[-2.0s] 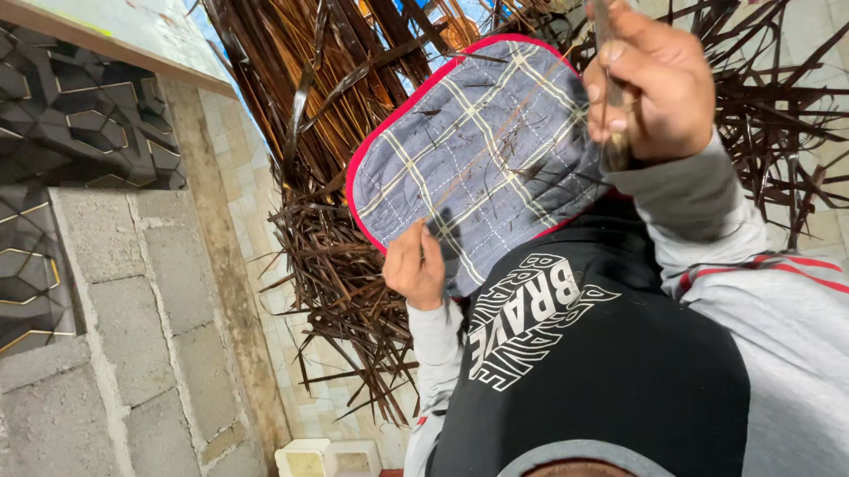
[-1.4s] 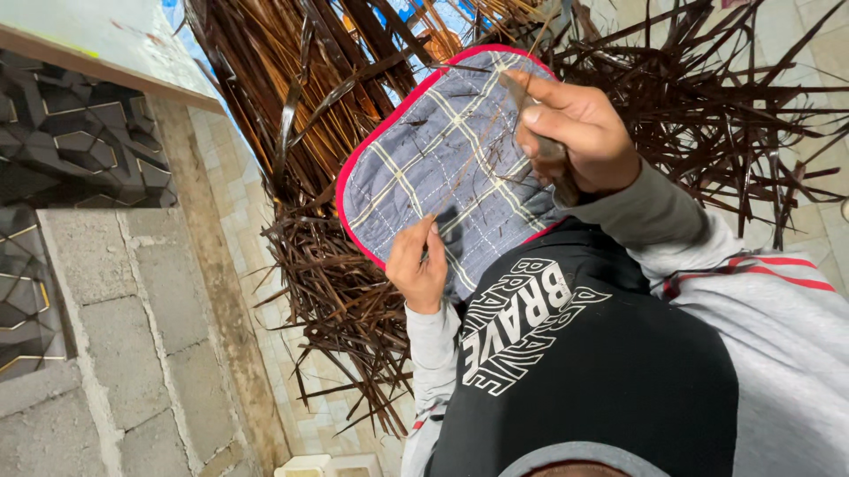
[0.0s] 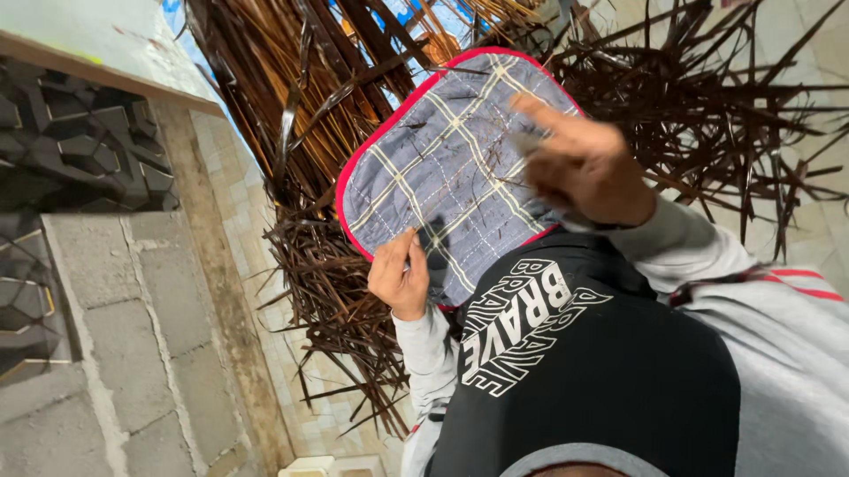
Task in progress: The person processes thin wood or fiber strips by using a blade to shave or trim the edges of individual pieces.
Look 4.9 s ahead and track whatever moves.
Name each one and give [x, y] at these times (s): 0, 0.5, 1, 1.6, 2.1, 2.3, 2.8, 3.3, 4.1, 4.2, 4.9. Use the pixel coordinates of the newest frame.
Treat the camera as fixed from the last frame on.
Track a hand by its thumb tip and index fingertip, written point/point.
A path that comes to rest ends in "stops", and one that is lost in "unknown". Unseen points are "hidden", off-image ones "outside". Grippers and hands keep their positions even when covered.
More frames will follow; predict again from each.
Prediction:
small metal knife: [537, 148] [545, 138] [678, 74] [550, 152] [586, 127] [608, 116] [563, 144] [586, 135] [656, 125] [650, 129] [531, 171]
thin tan palm rib: [494, 156] [514, 126] [497, 163] [522, 137] [520, 158] [519, 152] [512, 136] [504, 144] hidden hidden [360, 146]
left hand: [412, 237]/[410, 231] [415, 242]/[416, 238] [377, 257]/[374, 250] [414, 249]/[418, 247] [395, 258]/[396, 250] [399, 255]/[399, 249] [395, 252]/[394, 246] [389, 254]/[390, 250] [319, 235]/[317, 215] [328, 232]/[321, 203] [403, 200]/[393, 187]
right hand: [533, 158]/[523, 102] [543, 129]/[524, 88] [687, 20]/[680, 6] [545, 151]/[525, 111] [581, 121]/[556, 83] [602, 98]/[575, 75] [554, 143]/[541, 84] [580, 114]/[553, 73] [659, 80]/[661, 49] [656, 84]/[656, 50] [522, 168]/[504, 132]

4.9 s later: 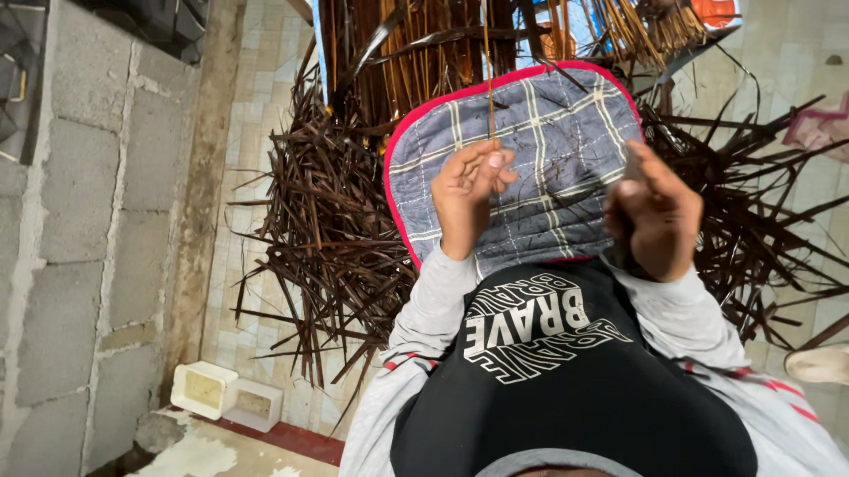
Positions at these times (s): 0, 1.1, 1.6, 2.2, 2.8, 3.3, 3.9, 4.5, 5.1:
small metal knife: [631, 192] [585, 193] [666, 161] [598, 200] [593, 193] [596, 218] [664, 180] [740, 201] [610, 222]
thin tan palm rib: [490, 86] [642, 113] [679, 115] [660, 144] [666, 127] [680, 126] [626, 156] [579, 129] [686, 137]
left hand: [499, 160]/[495, 143] [557, 178]/[569, 180] [534, 209]/[547, 208] [526, 215]/[536, 217] [542, 199]/[548, 192] [544, 201]/[555, 199] [518, 220]/[527, 218] [501, 208]/[515, 205] [553, 206]/[566, 200]
right hand: [624, 185]/[626, 145] [586, 194]/[565, 155] [669, 168]/[648, 125] [598, 203]/[584, 167] [585, 197]/[586, 154] [588, 201]/[580, 166] [663, 156]/[654, 139] [795, 145]/[785, 103] [599, 212]/[598, 169]

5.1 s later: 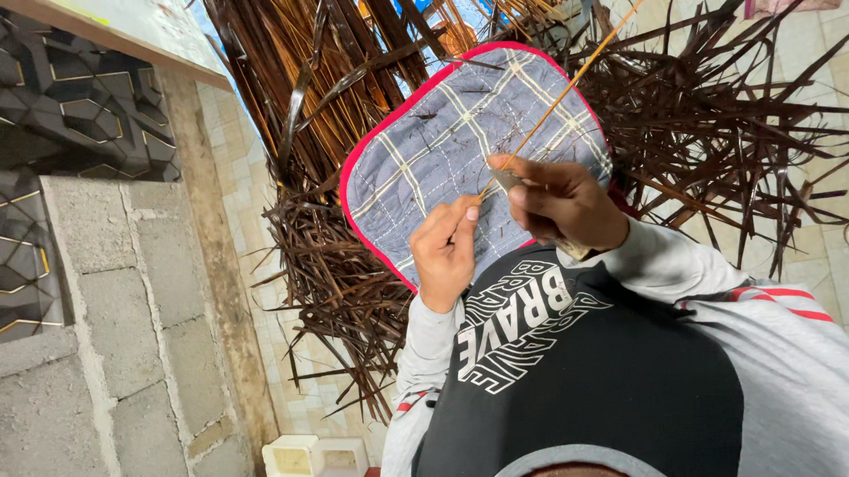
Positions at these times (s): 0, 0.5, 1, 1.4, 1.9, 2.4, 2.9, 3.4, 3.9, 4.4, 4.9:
small metal knife: [531, 201] [544, 184] [687, 117] [544, 187] [534, 188] [612, 130] [667, 133] [530, 219] [544, 194] [531, 215] [526, 230]
thin tan palm rib: [560, 99] [551, 104] [485, 149] [538, 112] [546, 113] [540, 149] [495, 145] [531, 125] [528, 125] [534, 132] [539, 131]
left hand: [470, 209]/[479, 200] [466, 219]/[474, 211] [433, 234]/[441, 226] [458, 218]/[466, 212] [466, 223]/[473, 215] [458, 238]/[468, 232] [436, 234]/[442, 227] [456, 226]/[460, 217] [459, 234]/[466, 224] [469, 230]/[479, 225] [473, 230]/[482, 227]
right hand: [518, 196]/[497, 159] [535, 171]/[515, 142] [693, 57]/[705, 16] [541, 190]/[522, 141] [530, 173]/[514, 148] [612, 107]/[587, 73] [707, 31]/[724, 80] [512, 208]/[483, 166] [530, 179]/[512, 150] [516, 209]/[489, 180] [509, 224]/[479, 204]

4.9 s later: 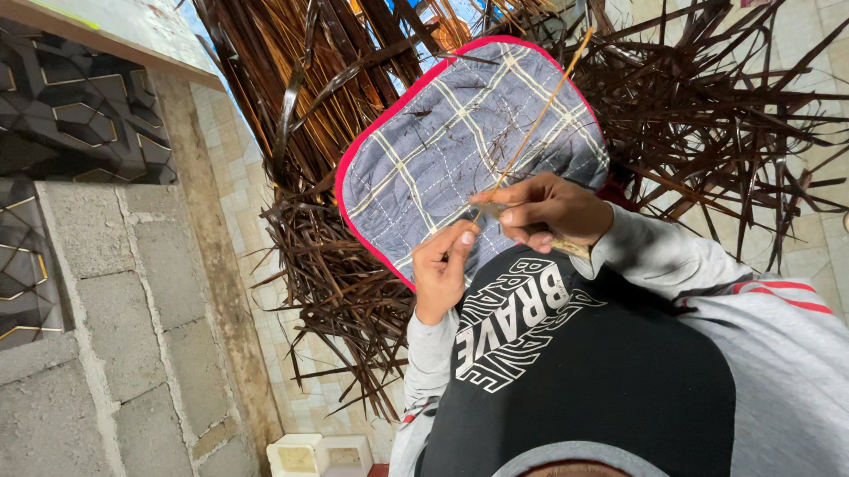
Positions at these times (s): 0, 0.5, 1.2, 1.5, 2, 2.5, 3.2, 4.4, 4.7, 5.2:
small metal knife: [524, 227] [556, 161] [639, 122] [518, 226] [623, 122] [619, 129] [648, 111] outside outside [675, 77]
thin tan palm rib: [535, 126] [526, 138] [479, 146] [547, 127] [505, 162] [498, 168] [391, 148] hidden hidden hidden
left hand: [470, 228]/[479, 225] [457, 236]/[465, 230] [427, 236]/[433, 228] [465, 219]/[473, 210] [445, 234]/[454, 227] [432, 203]/[434, 201] [280, 192]/[287, 189] [398, 241]/[402, 238] [396, 244]/[397, 239] [419, 144]/[414, 134]
right hand: [507, 221]/[475, 202] [542, 148]/[527, 154] [639, 90]/[612, 60] [503, 221]/[471, 190] [654, 100]/[614, 137] [598, 118]/[600, 132] [624, 131]/[627, 125] outside outside [644, 74]/[656, 94]

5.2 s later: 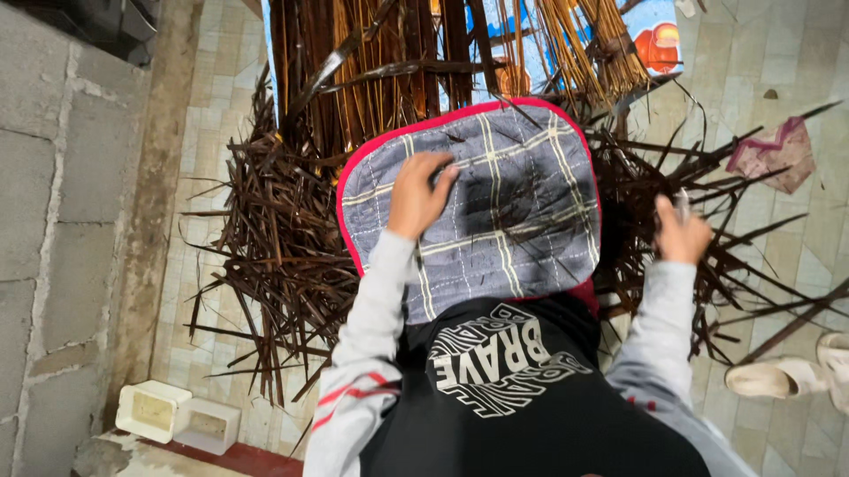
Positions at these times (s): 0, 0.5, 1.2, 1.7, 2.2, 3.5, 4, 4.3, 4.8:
small metal knife: [682, 208] [658, 223] [678, 208] [475, 169] [435, 224] [430, 263] [435, 266] [434, 261] [435, 231]
dark brown palm leaflet with rib: hidden outside [430, 33] [434, 111] [388, 150] [372, 153] [421, 155] [430, 146] [474, 165]
left hand: [457, 167]/[453, 154] [504, 62]/[494, 58] [442, 103]/[446, 94] [450, 205]/[453, 196] [397, 228]/[397, 207] [387, 227]/[392, 230] [383, 235]/[387, 232] [385, 232]/[388, 223] [410, 241]/[415, 232]
right hand: [659, 193]/[661, 214] [641, 214]/[637, 225] [660, 198]/[654, 208] [455, 166]/[461, 189] [405, 228]/[412, 231] [437, 293]/[423, 267] [445, 290]/[427, 266] [446, 286]/[430, 261] [446, 264]/[430, 254]

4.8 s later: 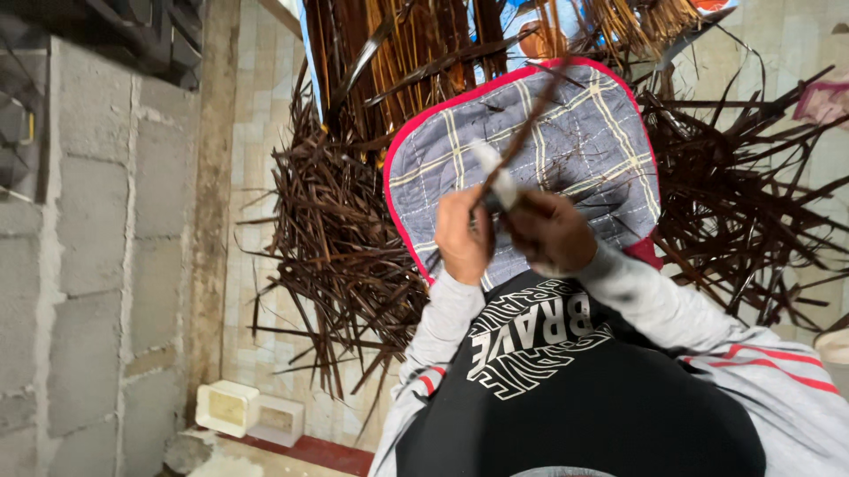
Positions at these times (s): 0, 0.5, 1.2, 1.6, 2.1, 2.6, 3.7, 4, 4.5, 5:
small metal knife: [501, 183] [624, 105] [725, 159] [520, 186] [623, 159] [831, 164] [516, 190] [522, 202] [526, 204] [522, 209]
dark brown palm leaflet with rib: [537, 113] [589, 117] [394, 111] [504, 90] [348, 146] [305, 122] [514, 73] [539, 99] [580, 102] [583, 97]
brown leaf strip: hidden hidden [532, 151] [563, 112] [552, 187] hidden hidden hidden hidden hidden
left hand: [476, 198]/[481, 187] [414, 229]/[419, 220] [402, 202]/[399, 179] [485, 173]/[485, 156] [395, 162]/[398, 157] [360, 167]/[359, 153] [479, 192]/[480, 175] [492, 200]/[495, 187] [497, 201]/[505, 188] [502, 203]/[505, 202]
right hand: [515, 214]/[498, 206] [627, 128]/[619, 146] [709, 138]/[759, 104] [502, 204]/[502, 141] [595, 169]/[595, 155] [791, 165]/outside [520, 207]/[514, 183] [531, 216]/[526, 180] [532, 218]/[505, 185] [530, 227]/[507, 197]

